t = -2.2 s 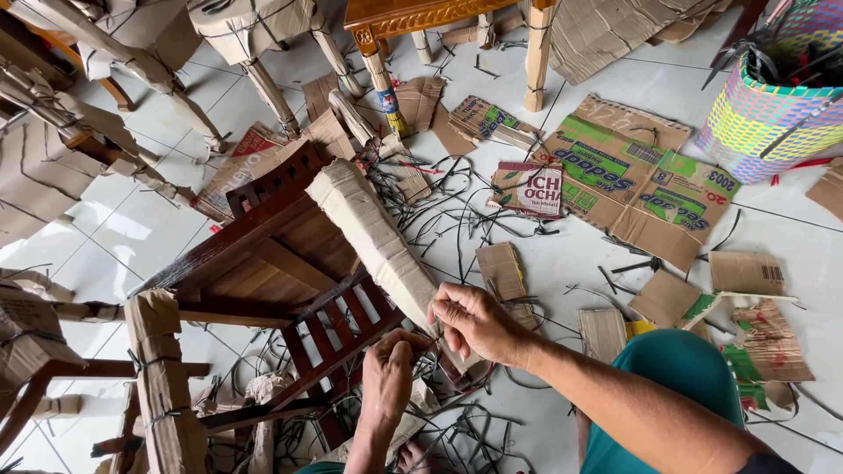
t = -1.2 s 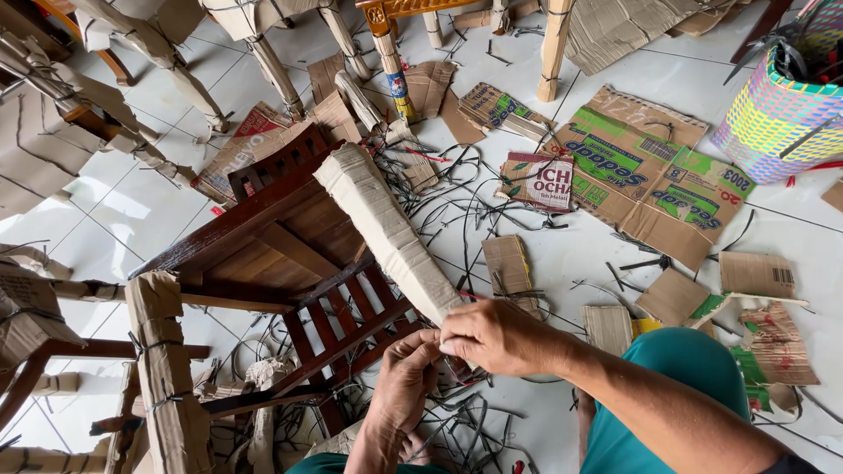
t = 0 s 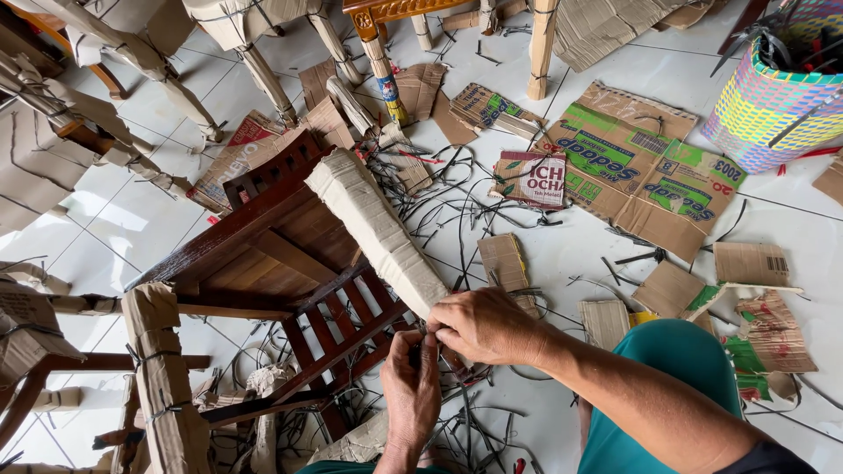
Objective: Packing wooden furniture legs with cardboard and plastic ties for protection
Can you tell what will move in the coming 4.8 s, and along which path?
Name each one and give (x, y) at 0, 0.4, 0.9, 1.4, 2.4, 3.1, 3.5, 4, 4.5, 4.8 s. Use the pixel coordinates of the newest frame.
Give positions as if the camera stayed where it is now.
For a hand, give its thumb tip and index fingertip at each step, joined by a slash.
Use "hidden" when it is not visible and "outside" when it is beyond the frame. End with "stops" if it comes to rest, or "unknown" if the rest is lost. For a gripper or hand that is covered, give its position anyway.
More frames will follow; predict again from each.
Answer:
black plastic tie: (429, 329) (429, 330) (430, 330) (431, 329) (440, 330) (448, 333) (446, 332) (444, 332) (437, 330) (437, 328)
left hand: (431, 336)/(434, 346) (430, 336)/(419, 331) (428, 335)/(415, 339) (432, 336)/(427, 338) (426, 337)/(426, 338) (445, 346)/(445, 365) (444, 350)/(449, 353) (435, 338)/(438, 344) (441, 336)/(444, 360) (440, 335)/(448, 343)
right hand: (441, 332)/(438, 329) (444, 331)/(440, 326) (442, 331)/(439, 327) (443, 330)/(437, 329) (432, 310)/(445, 320) (440, 297)/(451, 312) (442, 288)/(450, 308) (461, 354)/(473, 355) (429, 315)/(441, 322) (434, 322)/(418, 321)

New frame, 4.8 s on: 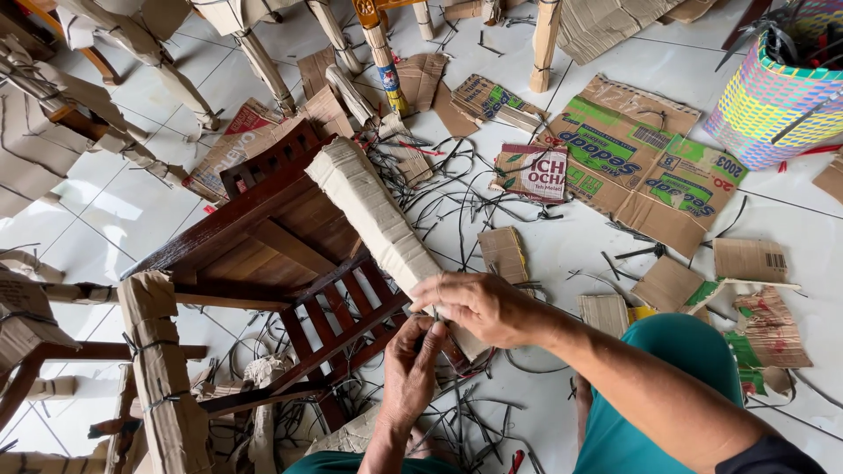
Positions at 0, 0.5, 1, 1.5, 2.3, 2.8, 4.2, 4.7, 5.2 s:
right hand: (437, 311)/(420, 311) (433, 314)/(444, 314) (431, 305)/(435, 301) (432, 313)/(445, 311) (435, 310)/(453, 313) (433, 308)/(440, 308) (439, 314)/(439, 316) (451, 319)/(446, 321) (456, 322)/(449, 321)

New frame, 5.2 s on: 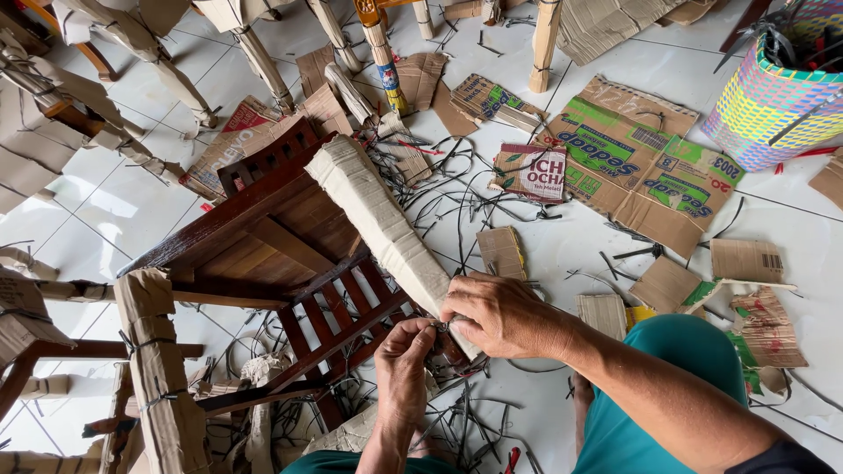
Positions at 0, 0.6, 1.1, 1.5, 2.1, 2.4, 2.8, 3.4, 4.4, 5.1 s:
black plastic tie: (439, 324) (439, 324) (438, 327) (441, 329) (437, 326) (437, 321) (450, 321) (446, 324) (463, 323) (459, 317)
red utility knife: (512, 459) (512, 459) (512, 459) (512, 459) (512, 459) (512, 459) (512, 459) (512, 459) (512, 459) (515, 381)
left hand: (431, 328)/(435, 325) (432, 327)/(436, 327) (433, 335)/(418, 321) (438, 337)/(423, 323) (441, 338)/(424, 329) (434, 333)/(423, 329) (430, 347)/(438, 337) (448, 337)/(451, 348) (463, 341)/(466, 334) (459, 339)/(459, 309)
right hand: (457, 321)/(450, 320) (457, 319)/(449, 320) (454, 319)/(449, 320) (453, 318)/(449, 320) (450, 320)/(459, 331) (458, 320)/(458, 319) (472, 299)/(476, 303) (452, 309)/(462, 315) (495, 444)/(512, 440) (551, 393)/(559, 383)

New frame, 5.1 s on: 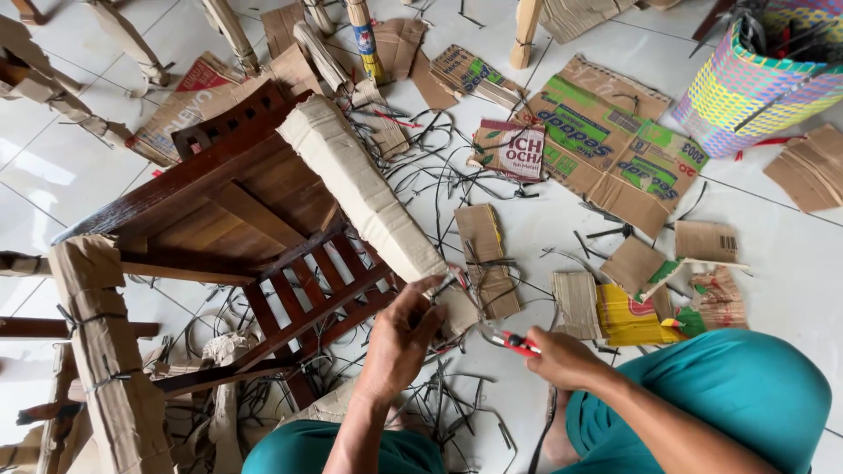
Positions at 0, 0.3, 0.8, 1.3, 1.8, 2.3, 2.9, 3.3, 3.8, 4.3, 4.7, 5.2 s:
pale cardboard leg sleeve: (370, 211) (370, 211) (370, 211) (370, 211) (370, 211) (370, 211) (370, 211) (370, 211) (370, 211) (386, 219) (383, 217) (388, 223)
red utility knife: (516, 344) (541, 319) (514, 336) (456, 332) (470, 330) (486, 373) (497, 382) (483, 380) (460, 369) (520, 425) hidden hidden
left hand: (444, 309)/(444, 279) (435, 306)/(439, 308) (418, 314)/(416, 320) (415, 317)/(419, 331) (415, 323)/(423, 332) (410, 307)/(396, 297) (422, 308)/(421, 308) (419, 310)/(419, 324) (398, 307)/(407, 328) (426, 217)/(355, 191) (409, 213)/(352, 193) (420, 212)/(355, 202)
right hand: (526, 365)/(534, 355) (523, 341)/(532, 334) (495, 373)/(489, 342) (471, 377)/(466, 346) (463, 373)/(456, 340) (474, 394)/(467, 375) (473, 383)/(460, 358) (459, 378)/(450, 354) (447, 375)/(451, 378) (511, 435)/(517, 432) (495, 313)/(494, 319) (340, 185)/(351, 151)

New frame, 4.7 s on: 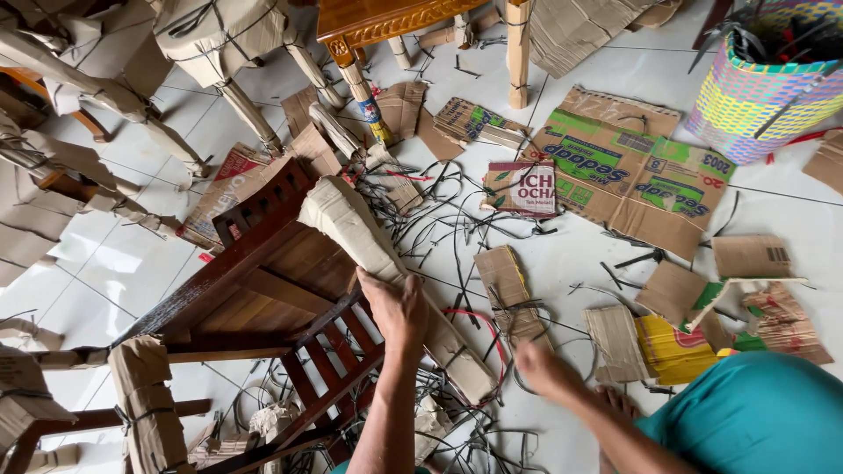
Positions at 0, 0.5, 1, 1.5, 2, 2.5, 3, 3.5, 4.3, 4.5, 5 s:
left hand: (416, 279)/(362, 266) (426, 278)/(366, 274) (378, 280)/(363, 274) (402, 285)/(384, 282) (408, 295)/(399, 296) (421, 320)/(421, 315) (422, 317)/(434, 325) (419, 320)/(428, 321) (418, 316)/(418, 296) (410, 292)/(424, 301) (406, 303)/(415, 289)
right hand: (520, 366)/(522, 370) (349, 261)/(357, 225) (343, 261)/(358, 236) (352, 267)/(383, 256) (353, 270)/(384, 264) (405, 289)/(435, 312) (404, 284)/(437, 322) (403, 287)/(439, 321) (406, 295)/(443, 313) (410, 286)/(421, 316) (416, 309)/(430, 296)

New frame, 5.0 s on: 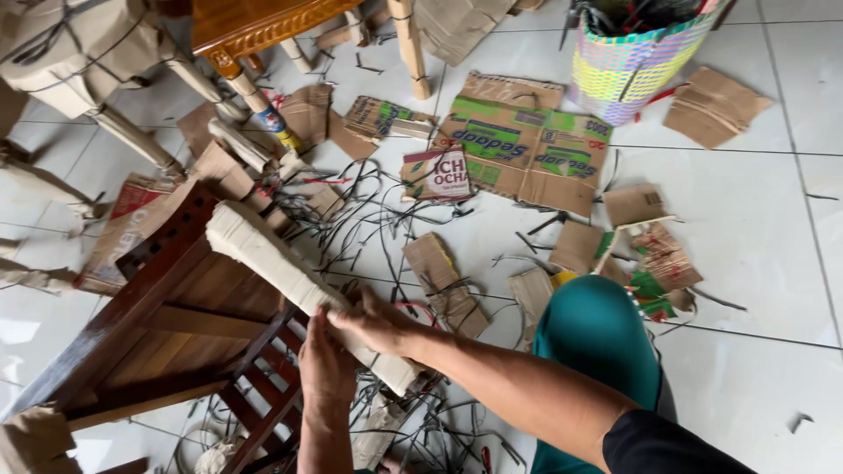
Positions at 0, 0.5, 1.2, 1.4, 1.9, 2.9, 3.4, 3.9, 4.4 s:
pale cardboard leg sleeve: (311, 295) (312, 293) (322, 308) (321, 322) (313, 316) (307, 305) (314, 314) (329, 329) (326, 325)
long black plastic tie: hidden hidden hidden hidden (394, 297) (395, 290) (404, 251) (374, 317) (357, 313)
left hand: (319, 309)/(331, 293) (321, 308)/(334, 295) (327, 315)/(339, 313) (333, 337)/(347, 339) (346, 355)/(368, 347) (335, 338)/(368, 342) (332, 341)/(364, 335) (343, 356)/(362, 346) (330, 352)/(349, 354)
right hand: (330, 312)/(348, 298) (330, 322)/(370, 336) (380, 287)/(406, 322) (419, 259)/(413, 268) (400, 300)/(407, 295) (405, 300)/(391, 294) (416, 277)/(412, 274) (390, 319)/(388, 332) (388, 328)/(370, 346)

